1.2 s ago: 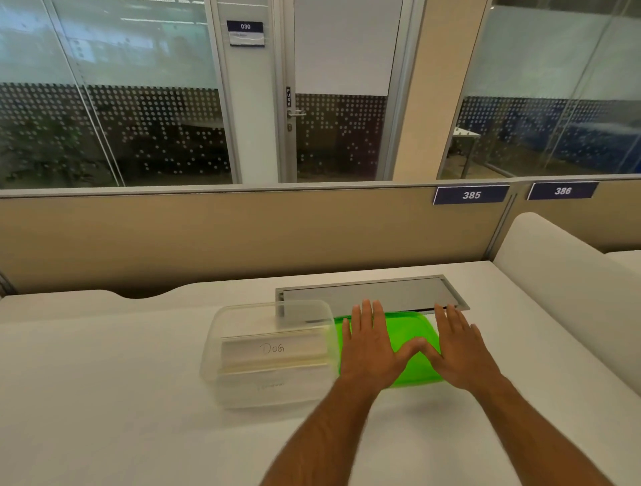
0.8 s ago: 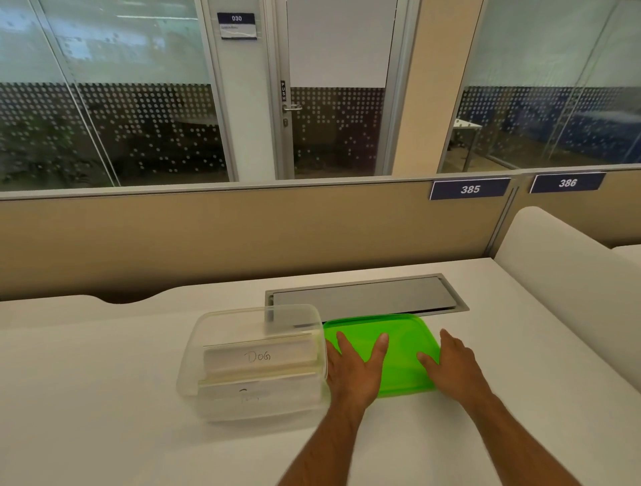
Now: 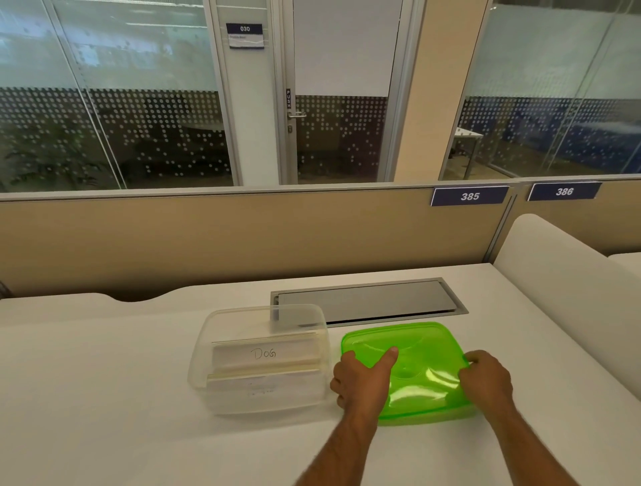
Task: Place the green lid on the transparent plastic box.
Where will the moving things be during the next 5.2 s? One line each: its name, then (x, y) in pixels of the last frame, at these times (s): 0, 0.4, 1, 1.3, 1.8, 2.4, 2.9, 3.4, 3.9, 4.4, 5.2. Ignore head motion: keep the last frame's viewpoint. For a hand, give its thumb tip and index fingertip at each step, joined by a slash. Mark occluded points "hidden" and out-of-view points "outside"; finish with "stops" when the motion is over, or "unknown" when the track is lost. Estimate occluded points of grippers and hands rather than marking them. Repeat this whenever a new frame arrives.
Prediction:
green plastic lid: (409, 371) (416, 318) (305, 306) (302, 326) (243, 291) (249, 337) (265, 345) (265, 340) (267, 344) stops
left hand: (392, 347)/(351, 353) (385, 310)/(352, 319) (304, 285)/(306, 287) (246, 312)/(255, 304) (241, 328)/(227, 315) (179, 300)/(186, 308) (203, 321)/(195, 339) (202, 314)/(200, 313) (206, 321)/(202, 320) (210, 322)/(204, 323) (215, 301)/(214, 321)
right hand: (468, 376)/(466, 359) (462, 317)/(475, 293) (329, 321)/(316, 310) (270, 391)/(284, 352) (258, 338)/(271, 331) (309, 330)/(304, 317) (318, 317)/(321, 308) (308, 320)/(309, 304) (310, 318)/(317, 309) (308, 316)/(320, 322) (309, 317)/(322, 323)

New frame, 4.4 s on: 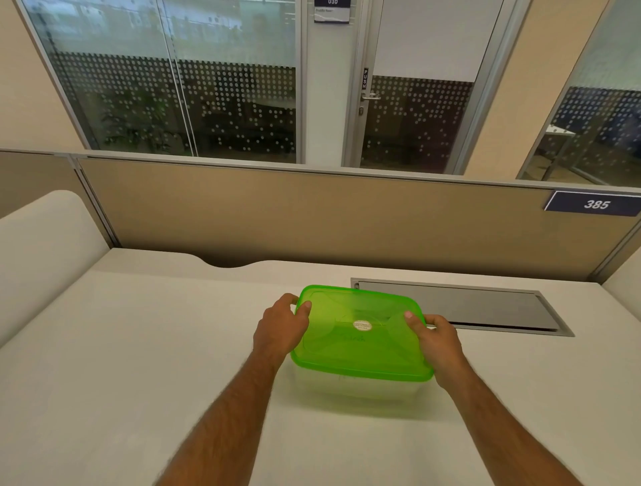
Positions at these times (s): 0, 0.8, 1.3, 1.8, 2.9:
left hand: (307, 301)/(297, 300) (310, 280)/(306, 300) (311, 285)/(308, 292) (293, 296)/(296, 298) (301, 312)/(293, 328)
right hand: (406, 312)/(413, 319) (405, 313)/(415, 321) (407, 312)/(416, 321) (406, 312)/(415, 321) (408, 319)/(416, 334)

